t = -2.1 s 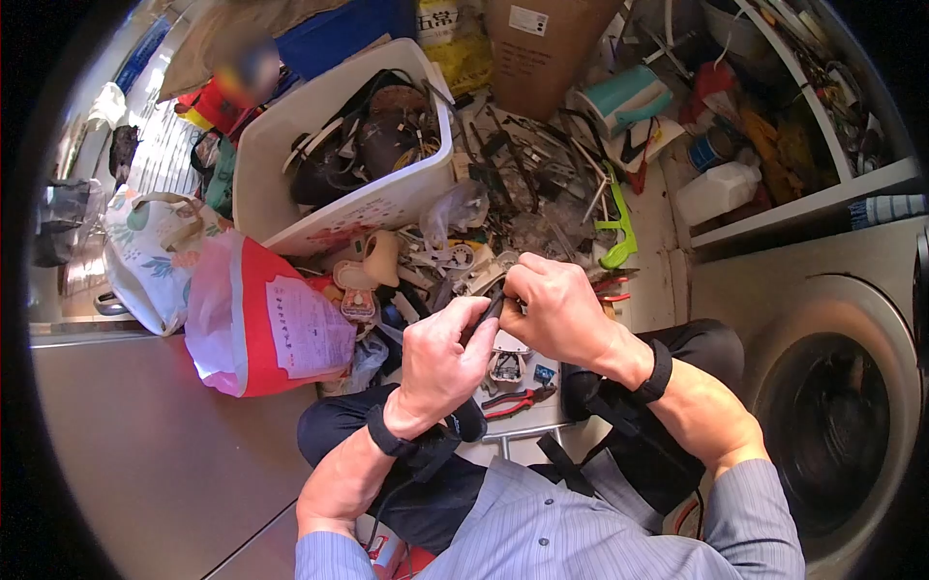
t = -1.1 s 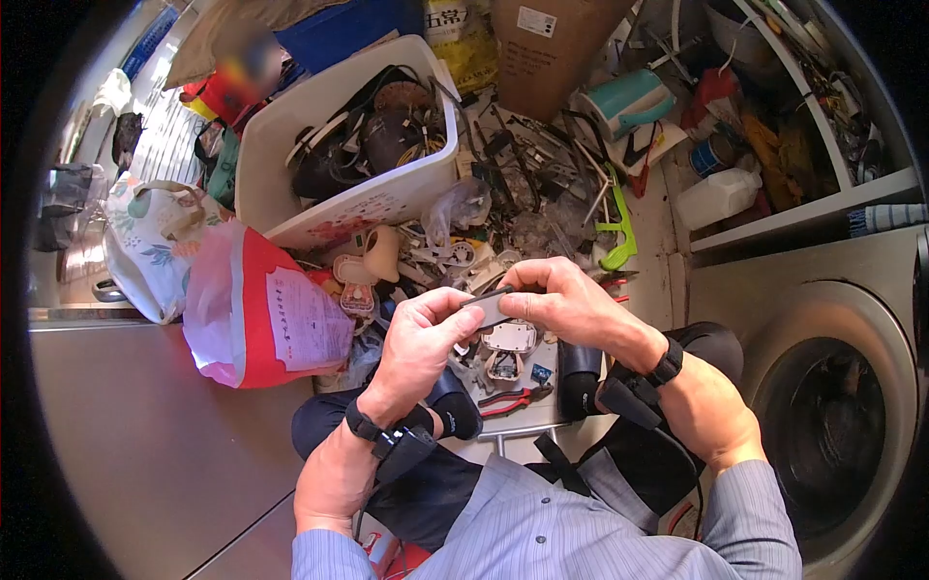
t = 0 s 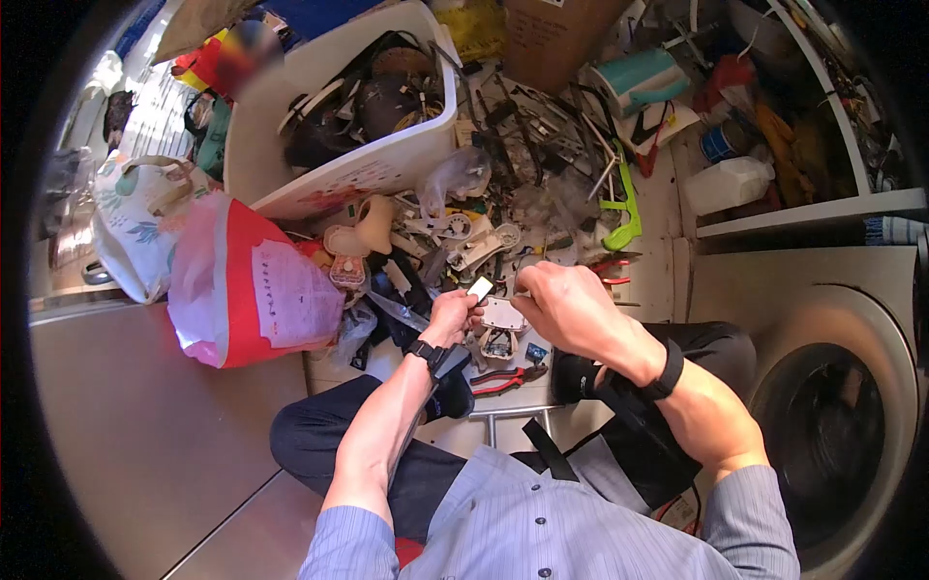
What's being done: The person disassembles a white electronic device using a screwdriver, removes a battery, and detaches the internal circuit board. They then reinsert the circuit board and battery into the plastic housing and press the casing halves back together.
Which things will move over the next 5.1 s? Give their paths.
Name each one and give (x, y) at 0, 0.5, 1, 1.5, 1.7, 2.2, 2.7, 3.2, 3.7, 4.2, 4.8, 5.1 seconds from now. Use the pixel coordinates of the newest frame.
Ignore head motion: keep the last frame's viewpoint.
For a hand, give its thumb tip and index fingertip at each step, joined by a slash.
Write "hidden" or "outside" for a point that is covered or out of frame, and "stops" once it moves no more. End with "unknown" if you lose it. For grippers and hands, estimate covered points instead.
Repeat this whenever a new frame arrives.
small flat silver battery with black edges: (480, 289) (476, 252) (477, 254) (477, 254) (477, 254) (477, 254) hidden hidden hidden hidden hidden hidden
white electronic device with exposed circuit board: (501, 325) (501, 325) (501, 325) (509, 327) (515, 329) (526, 288) (492, 317) (447, 313) (434, 275) (435, 265) (439, 256) (447, 262)
small cream plastic side piece: hidden hidden hidden hidden hidden hidden (457, 356) (407, 351) (397, 323) (392, 310) (408, 307) (417, 312)
small cream plastic side piece: hidden hidden hidden hidden hidden hidden (534, 349) (497, 349) (484, 318) (486, 307) (495, 294) (503, 296)
left hand: (476, 296)/(483, 295) (471, 257)/(471, 268) (487, 288)/(477, 290) (498, 322)/(484, 312) (504, 319)/(499, 315) (503, 286)/(505, 274) (448, 276)/(441, 260) (402, 239)/(400, 240) (356, 197)/(430, 195) (350, 189)/(428, 188) (335, 224)/(444, 196) (369, 241)/(480, 220)
right hand: (519, 302)/(534, 294) (565, 305)/(573, 294) (580, 296)/(584, 284) (588, 283)/(602, 279) (585, 287)/(600, 281) (585, 269)/(600, 263) (543, 265)/(549, 230) (511, 255)/(518, 222) (489, 225)/(497, 205) (479, 207)/(493, 233) (489, 196)/(497, 206) (491, 195)/(497, 209)

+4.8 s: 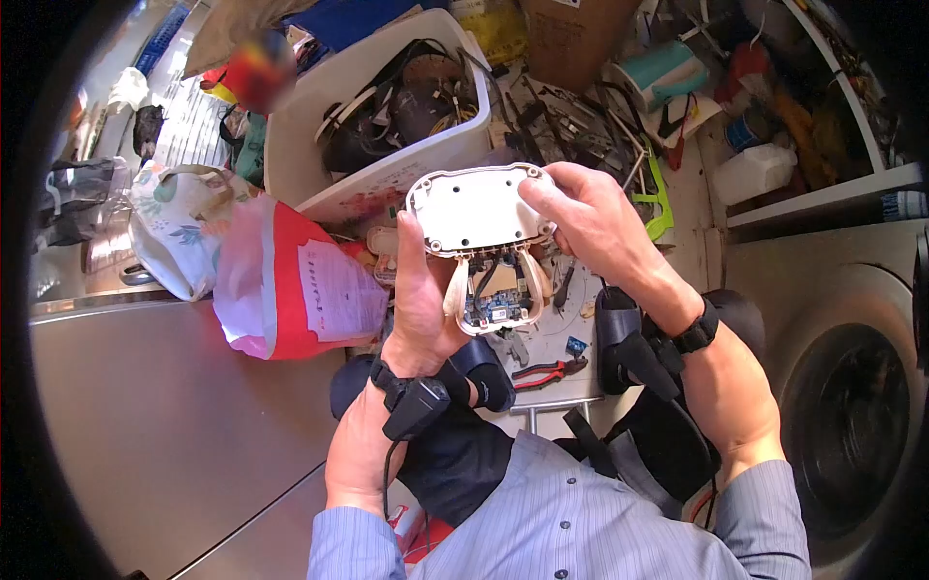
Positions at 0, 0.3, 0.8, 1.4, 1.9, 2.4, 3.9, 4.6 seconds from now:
white electronic device with exposed circuit board: (485, 239) (506, 244) (509, 215) (530, 185) (593, 178) (801, 64) (775, 73) (668, 126)
small cream plastic side piece: (456, 289) (464, 294) (452, 295) (455, 300) (465, 312) hidden (452, 304) (456, 317)
left hand: (390, 212)/(485, 188) (422, 226)/(519, 209) (413, 236)/(539, 240) (402, 257)/(536, 236) (434, 279)/(541, 246) (496, 302)/(509, 276) (406, 258)/(540, 263) (414, 255)/(548, 264)
right hand: (526, 187)/(533, 197) (528, 186)/(534, 200) (542, 176)/(530, 223) (533, 226)/(530, 241) (541, 239)/(541, 265) (541, 227)/(542, 217) (537, 245)/(530, 248) (542, 248)/(534, 259)

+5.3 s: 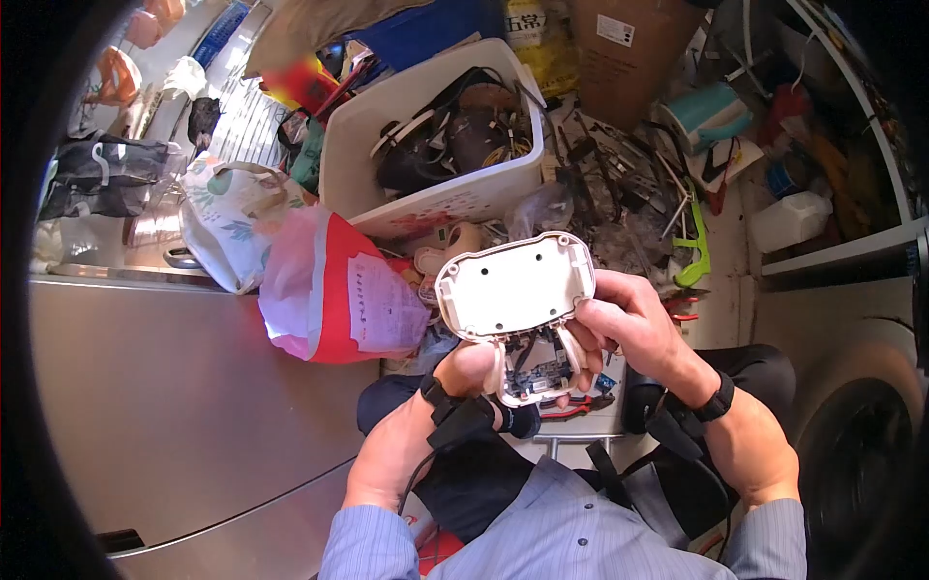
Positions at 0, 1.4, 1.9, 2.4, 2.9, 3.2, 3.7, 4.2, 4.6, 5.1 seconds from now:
white electronic device with exposed circuit board: (521, 310) (525, 276) (505, 270) (532, 281) (509, 270) (501, 269) (442, 260) (387, 283) (385, 273) (447, 251)
small cream plastic side piece: (495, 368) (548, 320) (612, 300) (600, 319) (608, 304) (609, 303) (586, 296) hidden hidden hidden
small cream plastic side piece: (572, 348) (570, 290) (554, 289) (568, 309) (565, 302) (571, 303) (558, 295) (514, 321) hidden hidden
left hand: (473, 362)/(587, 324) (534, 293)/(568, 259) (462, 270)/(570, 268) (510, 290)/(577, 286) (470, 260)/(562, 269) (459, 255)/(557, 267) (403, 255)/(493, 259) (335, 287)/(441, 283) (330, 286)/(444, 273) (417, 272)/(507, 240)
right hand: (581, 309)/(569, 317) (548, 346)/(568, 336) (594, 315)/(591, 311) (576, 313)/(583, 313) (576, 313)/(573, 321) (579, 313)/(577, 327) (562, 304)/(570, 311) (517, 328)/(534, 325) (479, 293)/(485, 287) (509, 323)/(507, 309)

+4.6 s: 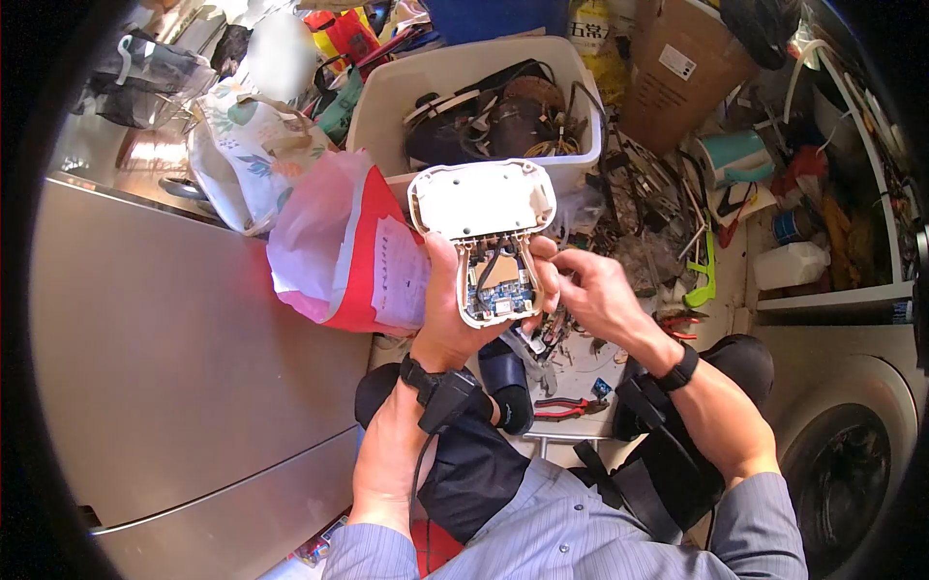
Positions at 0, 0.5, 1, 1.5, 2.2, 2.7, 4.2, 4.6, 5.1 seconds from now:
white electronic device with exposed circuit board: (488, 232) (556, 224) (601, 239) (602, 238) (610, 242) (604, 252) (548, 258) (544, 264) (545, 267)
left hand: (413, 234)/(551, 246) (546, 237)/(602, 228) (613, 262)/(628, 244) (576, 235)/(624, 233) (588, 253)/(636, 254) (618, 286)/(630, 263) (565, 263)/(583, 265) (577, 287)/(581, 266) (573, 289)/(577, 269)
right hand: (550, 276)/(550, 272) (597, 308)/(602, 294) (602, 315)/(617, 310) (623, 299)/(627, 296) (632, 306)/(634, 298) (671, 271)/(667, 266) (652, 253)/(678, 207) (674, 248)/(687, 221) (668, 245)/(679, 225)

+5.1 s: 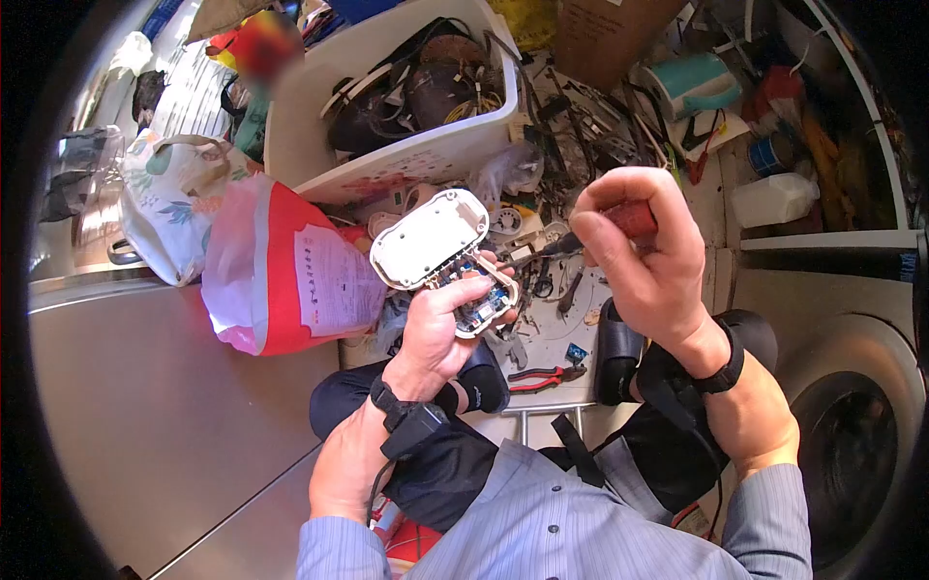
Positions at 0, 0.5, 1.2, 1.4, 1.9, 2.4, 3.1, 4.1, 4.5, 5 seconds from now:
white electronic device with exposed circuit board: (446, 261) (448, 267) (461, 276) (462, 276) (484, 292) (488, 299) (490, 298) (470, 303) stops
red-handled screwdriver: (576, 241) (558, 245) (559, 242) (554, 252) (559, 252) (565, 248) (553, 273) (564, 321) stops
left hand: (481, 281)/(489, 254) (482, 276)/(492, 263) (491, 290)/(510, 286) (487, 290)/(510, 285) (495, 313)/(520, 310) (509, 325)/(524, 322) (513, 322)/(520, 307) (503, 321)/(513, 322) stops
right hand: (573, 221)/(588, 190) (553, 242)/(568, 208) (545, 242)/(561, 210) (539, 252)/(553, 224) (557, 225)/(569, 208) (565, 211)/(570, 206) (555, 253)/(566, 236) (570, 340)/(588, 322) (577, 352)/(586, 331) (581, 348)/(587, 319)

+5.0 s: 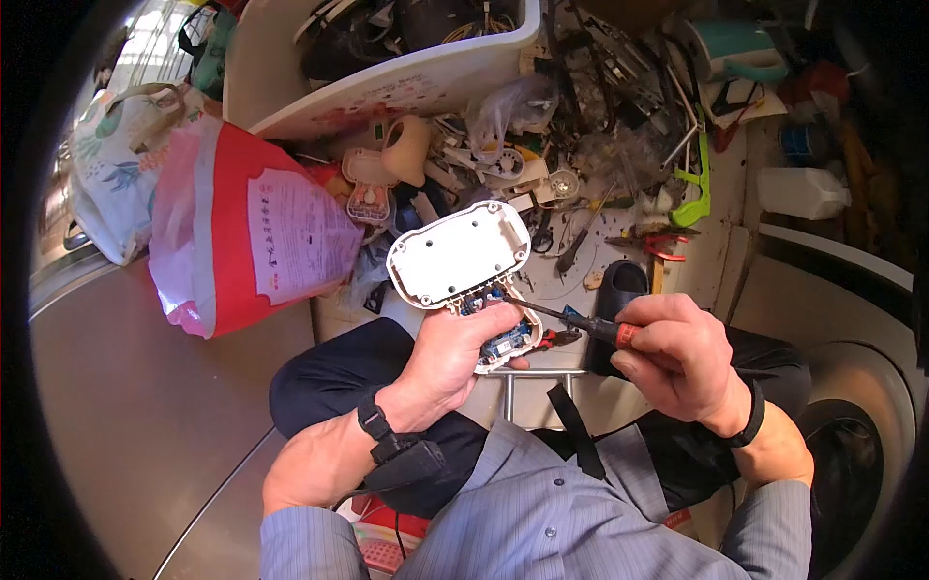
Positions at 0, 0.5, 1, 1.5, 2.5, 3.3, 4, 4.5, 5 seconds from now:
white electronic device with exposed circuit board: (470, 280) (475, 273) (488, 278) (481, 275) (430, 225) (455, 238) (467, 241) (411, 215) (410, 209)
red-handled screwdriver: (599, 329) (592, 327) (604, 331) (586, 334) (581, 349) (560, 319) (596, 291) (552, 304) (561, 294)
left hand: (513, 306)/(521, 302) (518, 302)/(523, 300) (523, 310)/(528, 303) (518, 310)/(522, 301) (467, 271)/(475, 260) (479, 283)/(488, 254) (501, 276)/(506, 257) (449, 244)/(463, 240) (447, 249)/(452, 238)
right hand: (608, 360)/(631, 336) (595, 342)/(626, 340) (594, 333)/(624, 333) (587, 335)/(616, 335) (584, 357)/(612, 352) (576, 303)/(614, 296) (566, 293)/(625, 273) (550, 320)/(589, 303) (579, 305)/(605, 298)

